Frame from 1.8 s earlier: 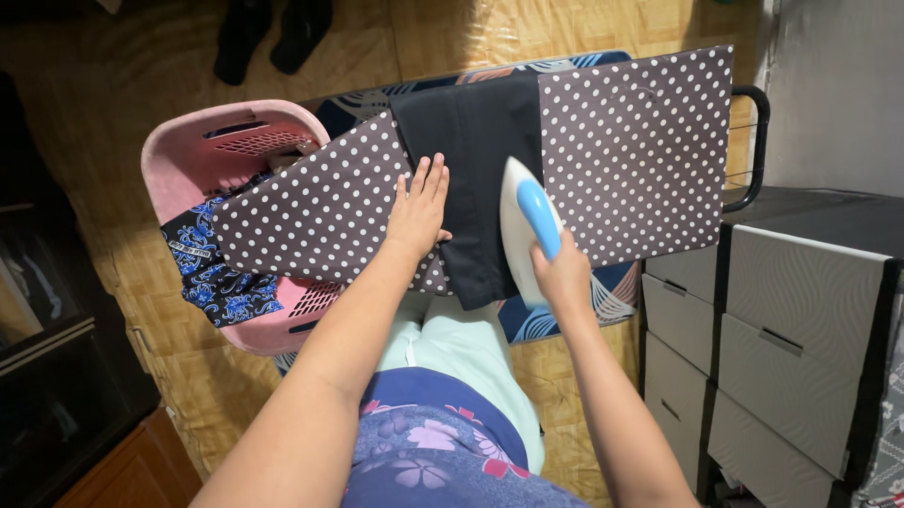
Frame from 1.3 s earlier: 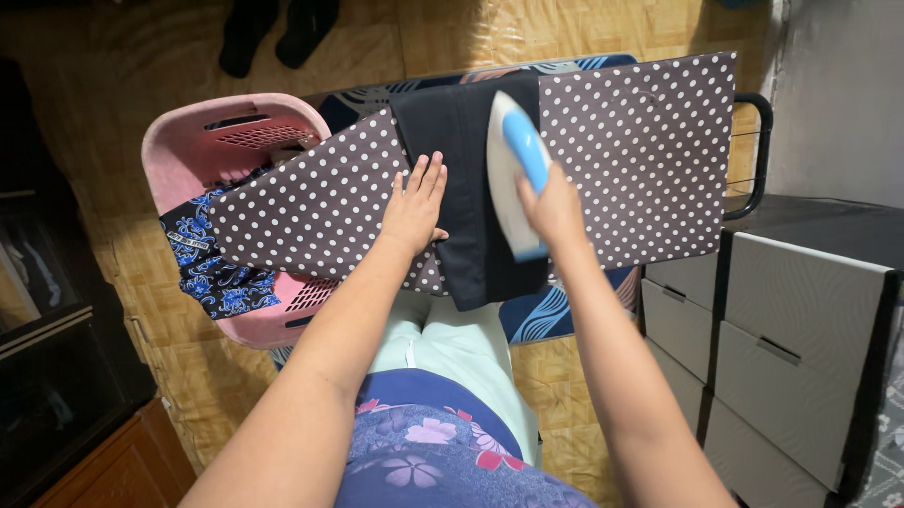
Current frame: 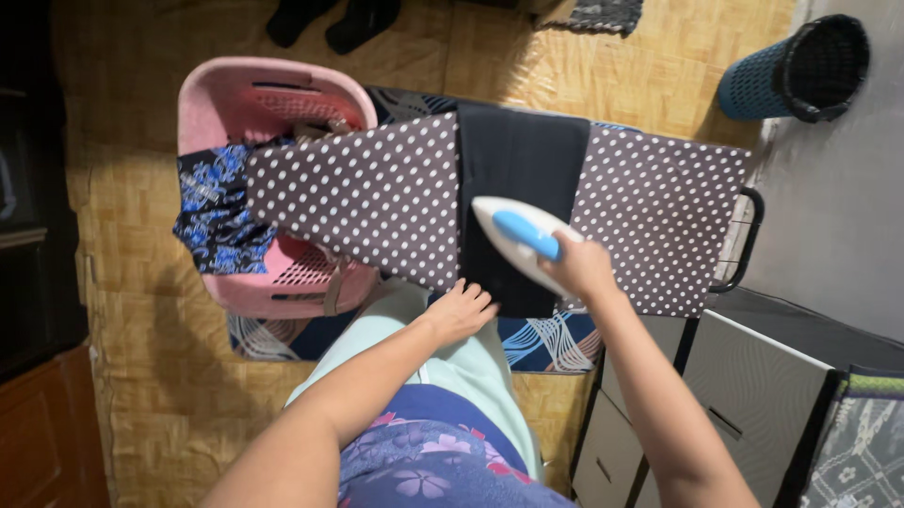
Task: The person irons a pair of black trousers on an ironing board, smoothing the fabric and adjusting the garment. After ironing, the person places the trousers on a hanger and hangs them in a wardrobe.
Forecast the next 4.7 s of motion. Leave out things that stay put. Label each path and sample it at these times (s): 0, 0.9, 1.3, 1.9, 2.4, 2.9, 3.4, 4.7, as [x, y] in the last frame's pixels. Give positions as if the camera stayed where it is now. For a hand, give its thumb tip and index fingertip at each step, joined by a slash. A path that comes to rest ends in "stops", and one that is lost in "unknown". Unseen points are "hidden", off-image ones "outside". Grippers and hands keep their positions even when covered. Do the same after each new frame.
white and blue iron: [525, 243] [519, 297] [527, 309] [522, 206] [529, 302] [547, 216] [538, 270] [631, 270]
black trousers: [517, 190] [509, 225] [522, 227] [516, 258] [525, 214] [500, 225] [530, 216] [530, 216]
left hand: [475, 320]/[494, 303] [473, 321]/[464, 313] [474, 322]/[468, 320] [476, 326]/[472, 328] [474, 319]/[472, 321] [467, 311]/[464, 318] [500, 297]/[496, 253] [470, 283]/[447, 256]
right hand: [539, 259]/[550, 244] [538, 311]/[537, 297] [538, 315]/[543, 304] [533, 202]/[543, 189] [537, 315]/[541, 301] [547, 213]/[577, 206] [544, 258]/[554, 264] [639, 253]/[664, 252]

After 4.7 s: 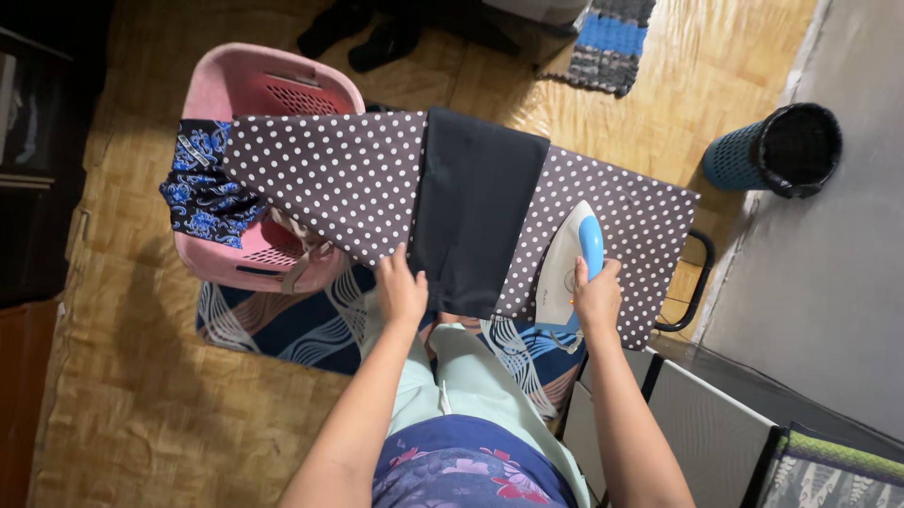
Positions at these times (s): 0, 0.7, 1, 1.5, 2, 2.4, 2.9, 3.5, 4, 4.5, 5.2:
white and blue iron: [571, 271] [597, 308] stops
black trousers: [476, 212] [486, 232] [490, 186] [551, 73] outside outside [567, 83] [470, 256] [464, 232] [462, 226] [471, 230]
left hand: [421, 274]/[401, 244] [458, 275]/[453, 280] [455, 201]/[463, 211] [626, 196]/[584, 87] outside outside [504, 27]/outside [389, 331]/[401, 329] [398, 299]/[399, 293] [403, 298]/[392, 285] [443, 273]/[445, 253]
right hand: [579, 256]/[604, 258] [451, 337]/[464, 312] [510, 233]/[521, 220] outside outside outside [750, 23]/[713, 21] [508, 354]/[500, 343] [471, 337]/[469, 330] [471, 333]/[471, 328] [556, 322]/[574, 312]

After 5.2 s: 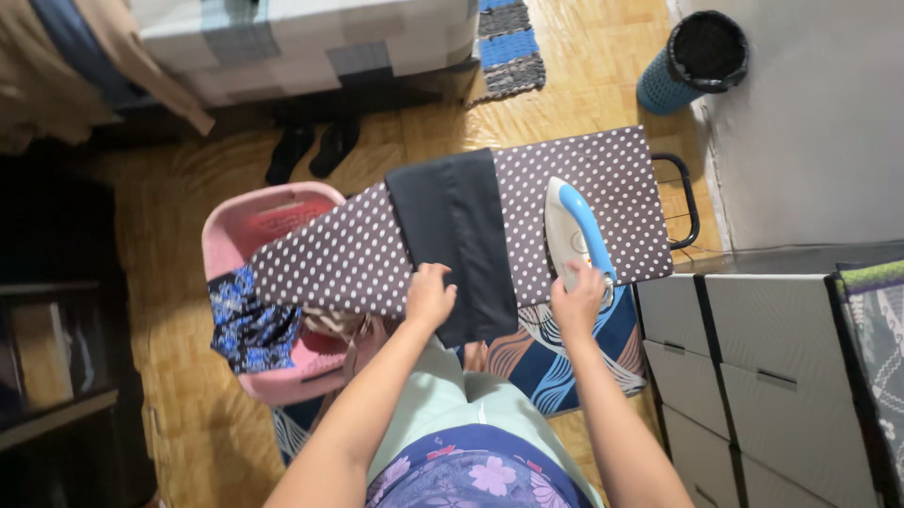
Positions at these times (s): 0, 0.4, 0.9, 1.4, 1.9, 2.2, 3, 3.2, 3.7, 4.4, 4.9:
white and blue iron: [576, 237] [570, 230] [646, 164] [643, 217] [636, 220] stops
black trousers: [455, 243] [458, 236] [458, 236] [458, 236] [455, 241] [451, 246] [453, 174] [494, 223] [490, 281] [482, 273] [442, 256]
left hand: [452, 288]/[446, 272] [479, 288]/[484, 269] [481, 278]/[485, 267] [445, 218]/[447, 214] [387, 175]/[376, 198] [398, 196]/[390, 206] [318, 126]/[286, 122] [336, 220]/[295, 213] [426, 309]/[412, 311] [316, 239]/[312, 237] [322, 316]/[283, 328]
right hand: [562, 280]/[571, 264] [566, 235]/[592, 219] [624, 200]/[633, 198] [618, 252]/[642, 248] [508, 281]/[525, 276] [492, 268]/[505, 268] [578, 227]/[569, 214] [687, 222]/[669, 202] [650, 297]/[642, 296] [660, 257]/[663, 254] [635, 210]/[646, 195]

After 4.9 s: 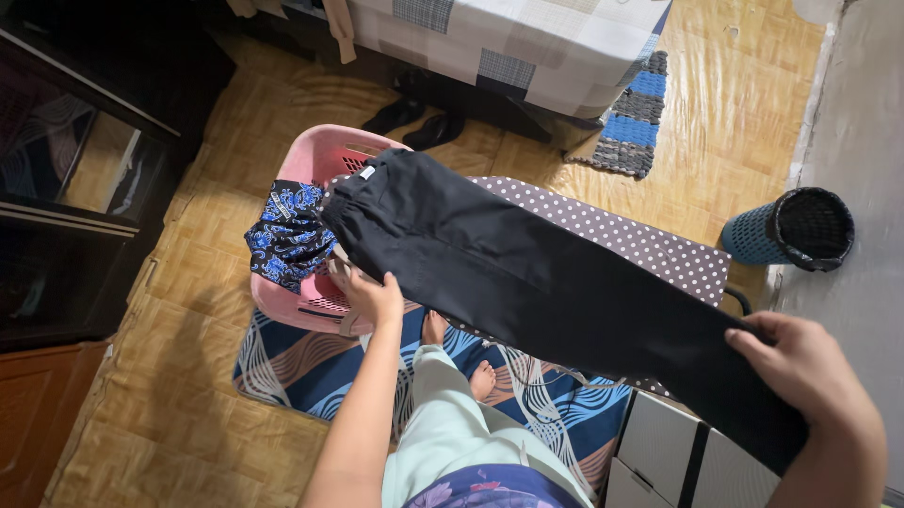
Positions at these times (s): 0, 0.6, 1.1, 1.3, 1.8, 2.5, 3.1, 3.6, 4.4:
white and blue iron: [715, 345] [715, 345] [715, 345] [715, 345] [715, 345] [715, 345] [715, 345] [685, 360] [739, 456]
black trousers: [544, 282] [584, 277] [581, 257] [542, 243] [502, 255] [502, 256] [535, 256] [592, 290] [591, 302]
left hand: [388, 271]/[352, 262] [538, 342]/[552, 300] [582, 322]/[584, 319] [531, 275]/[544, 282] [457, 217]/[474, 246] [448, 236]/[452, 238] [610, 367]/[617, 312] [680, 367]/[688, 351] [671, 320]/[675, 301]
right hand: [732, 338]/[746, 329] [787, 361]/[806, 378] [655, 349]/[664, 361] [585, 298]/[576, 299] [528, 260]/[526, 245] [502, 275]/[507, 280] [657, 340]/[656, 332] [663, 364]/[681, 367] [745, 461]/[742, 466]

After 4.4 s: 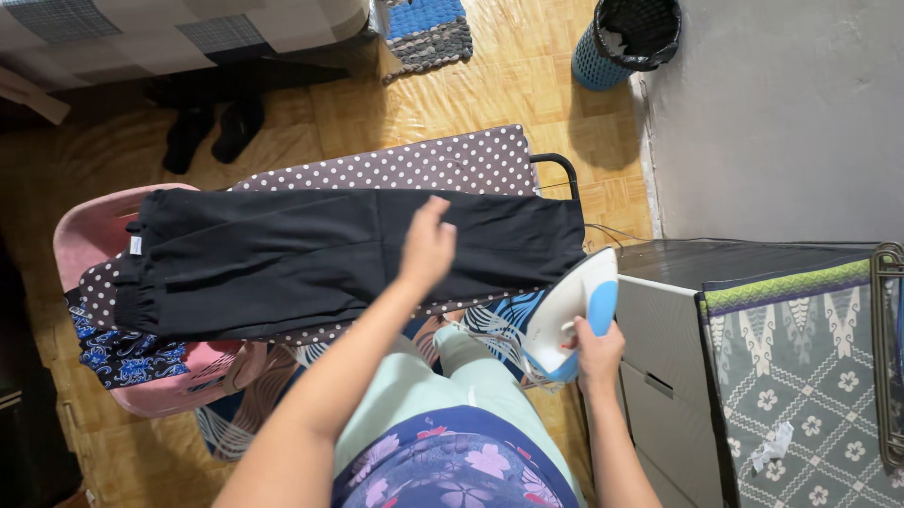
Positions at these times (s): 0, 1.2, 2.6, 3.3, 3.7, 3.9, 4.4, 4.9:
white and blue iron: [572, 317] [340, 252] [415, 244] [415, 244] [415, 244] [415, 244] [415, 244] [399, 199]
black trousers: [353, 257] [315, 258] [445, 228] [442, 229] [441, 233] [438, 224] [340, 214] [340, 214]
left hand: [446, 227]/[443, 204] [203, 204]/[188, 208] [538, 180]/[539, 153] [546, 166]/[539, 157] [543, 160]/[539, 157] [546, 151]/[541, 149] [377, 113]/[377, 116] [379, 155]/[369, 160]
right hand: [579, 319]/[581, 323] [360, 262]/[370, 262] [541, 251]/[566, 235] [556, 237]/[562, 248] [554, 230]/[559, 243] [554, 228]/[561, 245] [407, 266]/[437, 251] [392, 242]/[415, 195]

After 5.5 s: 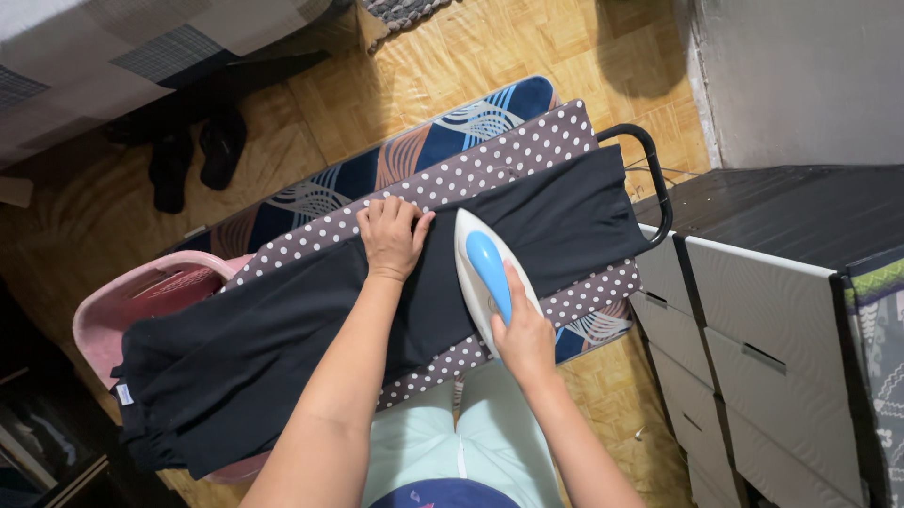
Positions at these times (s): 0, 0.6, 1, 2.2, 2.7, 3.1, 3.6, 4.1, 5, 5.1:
white and blue iron: [494, 279] [524, 262] [509, 221] [617, 196] [559, 233] [527, 182] [552, 239] [552, 228] [581, 237] [578, 228]
left hand: [431, 211]/[416, 215] [432, 209]/[418, 212] [458, 225]/[460, 203] [497, 230]/[473, 182] [494, 233]/[474, 189] [489, 231]/[477, 189] [495, 234]/[482, 189] [498, 234]/[484, 189] [507, 234]/[485, 187] [507, 235]/[485, 188]
right hand: [497, 314]/[511, 257] [538, 296]/[554, 238] [516, 256]/[528, 196] [636, 213]/[656, 160] [557, 265]/[574, 215] [525, 200]/[540, 143] [556, 260]/[570, 213] [562, 243]/[576, 194] [593, 250]/[611, 201] [591, 243]/[609, 193]

